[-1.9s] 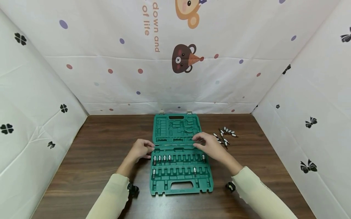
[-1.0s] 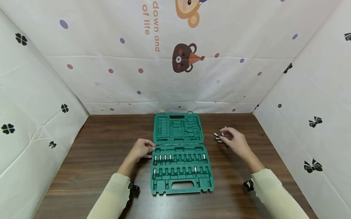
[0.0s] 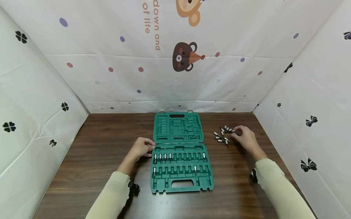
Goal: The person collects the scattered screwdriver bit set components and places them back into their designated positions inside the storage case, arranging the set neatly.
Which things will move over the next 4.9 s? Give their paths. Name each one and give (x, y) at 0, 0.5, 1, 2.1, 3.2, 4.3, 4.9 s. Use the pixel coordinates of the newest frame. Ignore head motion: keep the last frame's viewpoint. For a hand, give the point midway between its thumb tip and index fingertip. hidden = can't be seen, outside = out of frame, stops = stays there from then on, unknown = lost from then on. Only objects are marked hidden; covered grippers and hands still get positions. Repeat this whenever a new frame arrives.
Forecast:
silver socket with black bit: (235, 134) (235, 133) (235, 135) (231, 134) (206, 140) (181, 152) (176, 154)
right hand: (235, 133) (236, 135) (237, 136) (233, 135) (207, 139) (181, 152) (175, 156)

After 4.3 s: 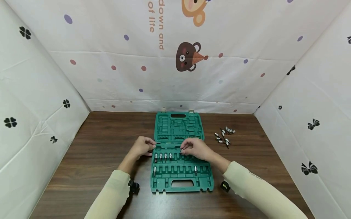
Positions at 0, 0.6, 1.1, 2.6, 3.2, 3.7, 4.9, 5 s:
silver socket with black bit: (182, 151) (176, 154) (176, 156) stops
right hand: (182, 152) (176, 155) (175, 157) (175, 154) (185, 147) (197, 140) (231, 138) (231, 138)

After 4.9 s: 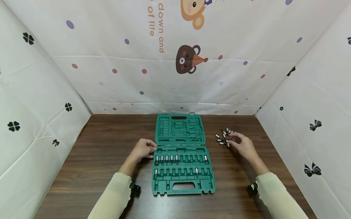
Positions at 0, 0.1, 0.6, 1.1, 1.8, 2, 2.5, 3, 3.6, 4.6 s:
silver socket with black bit: (228, 142) (228, 142) (228, 141) (228, 141) (228, 141) (229, 141) (229, 139) (222, 139) (207, 144) (185, 154)
right hand: (232, 139) (232, 139) (230, 141) (230, 141) (230, 142) (231, 141) (231, 138) (224, 139) (209, 143) (186, 155)

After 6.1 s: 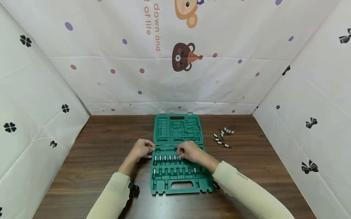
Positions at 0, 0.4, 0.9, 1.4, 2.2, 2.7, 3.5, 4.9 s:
right hand: (179, 159) (178, 157) (177, 156) (177, 155) (192, 145) (211, 139) (227, 142) (228, 146)

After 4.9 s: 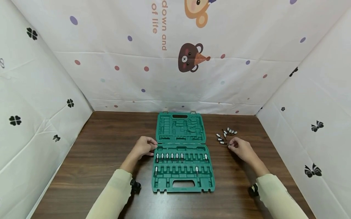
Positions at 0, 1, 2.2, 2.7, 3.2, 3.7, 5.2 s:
silver socket with black bit: (230, 145) (211, 145) (190, 153) (187, 156) stops
right hand: (231, 147) (212, 144) (191, 155) (188, 157) (185, 155) (186, 155) (213, 141)

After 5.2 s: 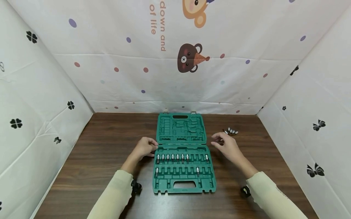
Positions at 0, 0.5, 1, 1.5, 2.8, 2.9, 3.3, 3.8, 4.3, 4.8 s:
silver socket with black bit: (223, 143) (223, 143) (223, 143) (222, 142) (216, 144) (215, 144) (207, 146) (197, 152) (193, 156) (192, 157)
right hand: (213, 142) (223, 143) (225, 145) (225, 144) (218, 145) (216, 145) (208, 146) (199, 153) (194, 156) (192, 157)

